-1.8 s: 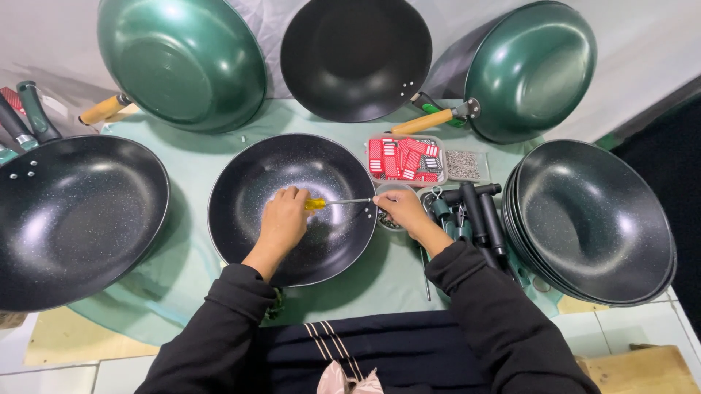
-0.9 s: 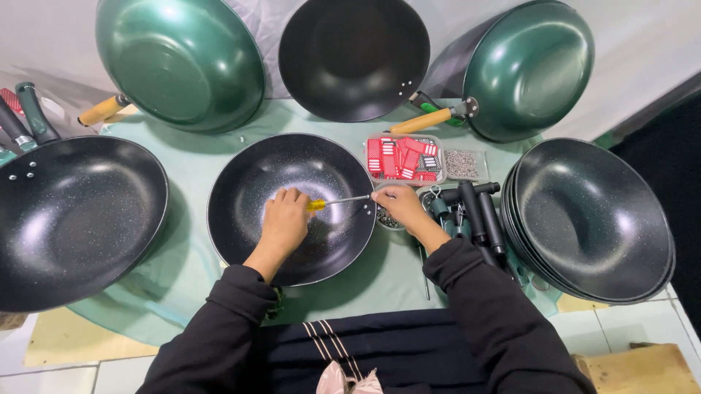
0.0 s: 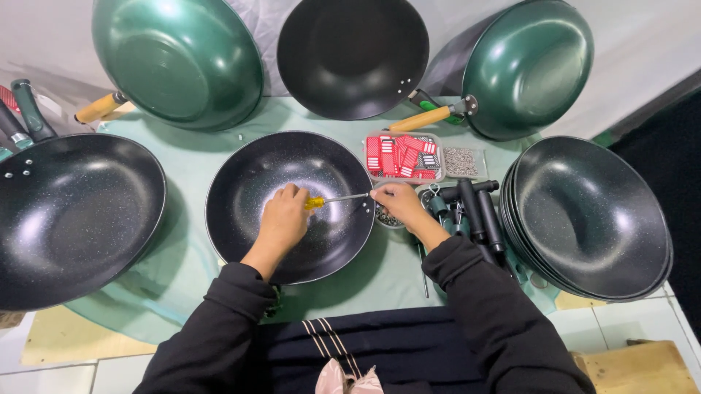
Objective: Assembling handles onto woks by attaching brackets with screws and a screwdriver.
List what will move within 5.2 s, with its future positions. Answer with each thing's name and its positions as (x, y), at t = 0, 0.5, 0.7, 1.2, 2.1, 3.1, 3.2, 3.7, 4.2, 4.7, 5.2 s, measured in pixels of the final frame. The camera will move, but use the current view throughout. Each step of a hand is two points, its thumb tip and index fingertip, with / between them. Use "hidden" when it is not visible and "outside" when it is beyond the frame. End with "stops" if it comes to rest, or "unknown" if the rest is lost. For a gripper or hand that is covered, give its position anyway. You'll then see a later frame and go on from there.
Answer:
right hand: (373, 194)/(373, 195) (374, 193)/(374, 195) (374, 192)/(376, 192) (378, 190)/(382, 187) (372, 187)/(375, 173) (372, 194)/(377, 187) stops

